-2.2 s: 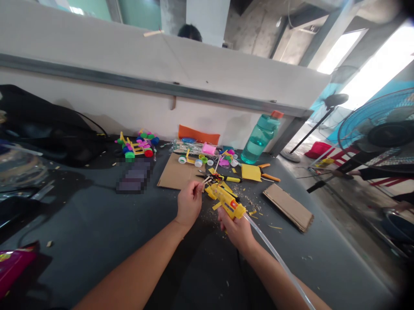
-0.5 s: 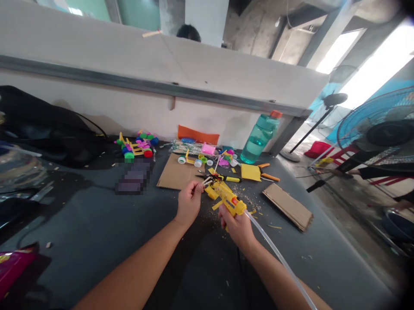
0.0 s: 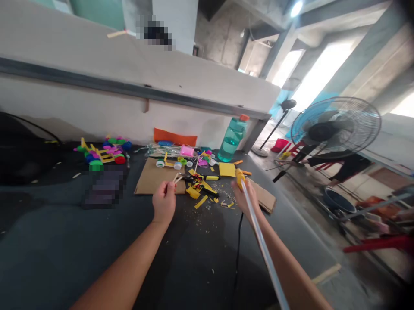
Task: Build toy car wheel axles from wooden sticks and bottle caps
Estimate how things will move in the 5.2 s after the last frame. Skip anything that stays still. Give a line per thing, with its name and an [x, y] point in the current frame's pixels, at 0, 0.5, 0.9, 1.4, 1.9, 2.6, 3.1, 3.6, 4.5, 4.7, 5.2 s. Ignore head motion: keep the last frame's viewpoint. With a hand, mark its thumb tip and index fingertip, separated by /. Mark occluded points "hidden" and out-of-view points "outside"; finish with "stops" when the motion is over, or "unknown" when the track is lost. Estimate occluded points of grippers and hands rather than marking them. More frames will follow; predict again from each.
yellow hot glue gun: [241, 179] [248, 189] [253, 198] stops
short wooden sticks: [177, 178] [186, 183] [198, 194] [203, 200] [203, 199] stops
left hand: [173, 182]/[175, 188] [182, 188]/[184, 193] [196, 195]/[195, 202] [201, 198]/[198, 206] [202, 198]/[199, 205] [201, 198]/[200, 204] [201, 197]/[200, 205] [202, 199]/[201, 204] [203, 199]/[200, 199] stops

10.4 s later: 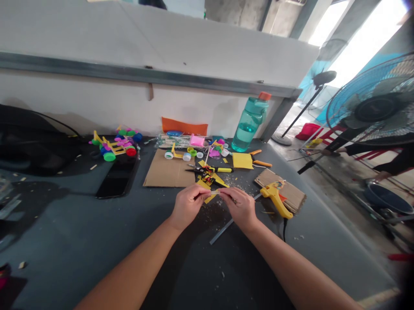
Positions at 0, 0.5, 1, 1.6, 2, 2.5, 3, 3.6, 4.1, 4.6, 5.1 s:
left hand: [209, 194]/[210, 195] [209, 193]/[210, 193] [210, 194]/[211, 194] [210, 194]/[211, 194] [210, 195]/[212, 197] [211, 195]/[212, 198] [209, 193]/[212, 191] [212, 193]/[212, 202] [211, 195]/[211, 203] [213, 194]/[212, 202] [212, 194]/[211, 195]

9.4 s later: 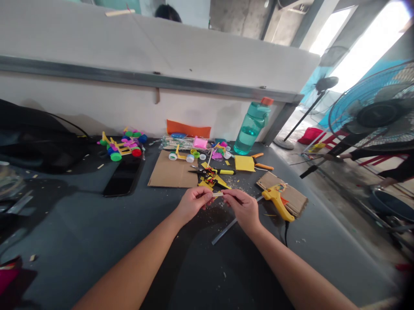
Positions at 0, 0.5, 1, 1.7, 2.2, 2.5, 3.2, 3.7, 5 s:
left hand: [214, 194]/[214, 200] [215, 196]/[214, 203] [217, 198]/[215, 205] [216, 200]/[215, 208] [216, 199]/[214, 208] [213, 195]/[212, 203] [214, 195]/[212, 202] [214, 196]/[213, 202] [218, 204]/[216, 209]
right hand: [225, 195]/[221, 192] [225, 194]/[222, 193] [226, 195]/[221, 194] [224, 197]/[220, 197] [223, 197]/[220, 197] [223, 196]/[219, 195] [224, 195]/[220, 195] [224, 195]/[220, 194] [226, 196]/[215, 199]

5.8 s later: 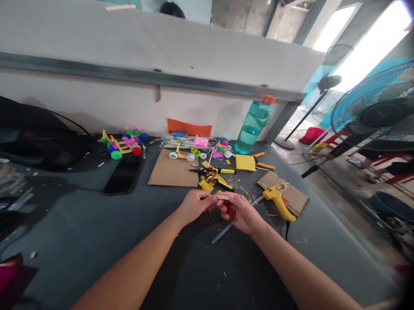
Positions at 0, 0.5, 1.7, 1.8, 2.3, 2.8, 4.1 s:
short wooden sticks: [223, 197] [222, 195] [232, 190] [232, 190] [222, 194] [226, 193] [220, 190]
left hand: [217, 197]/[214, 208] [218, 194]/[214, 210] [218, 195]/[214, 210] [218, 195]/[215, 210] [218, 196]/[216, 205] [220, 200]/[217, 208] [216, 194]/[214, 194]
right hand: [228, 195]/[218, 197] [227, 196]/[219, 193] [239, 185]/[229, 191] [238, 185]/[229, 190] [221, 200]/[222, 187] [223, 197]/[227, 189] [228, 195]/[231, 181]

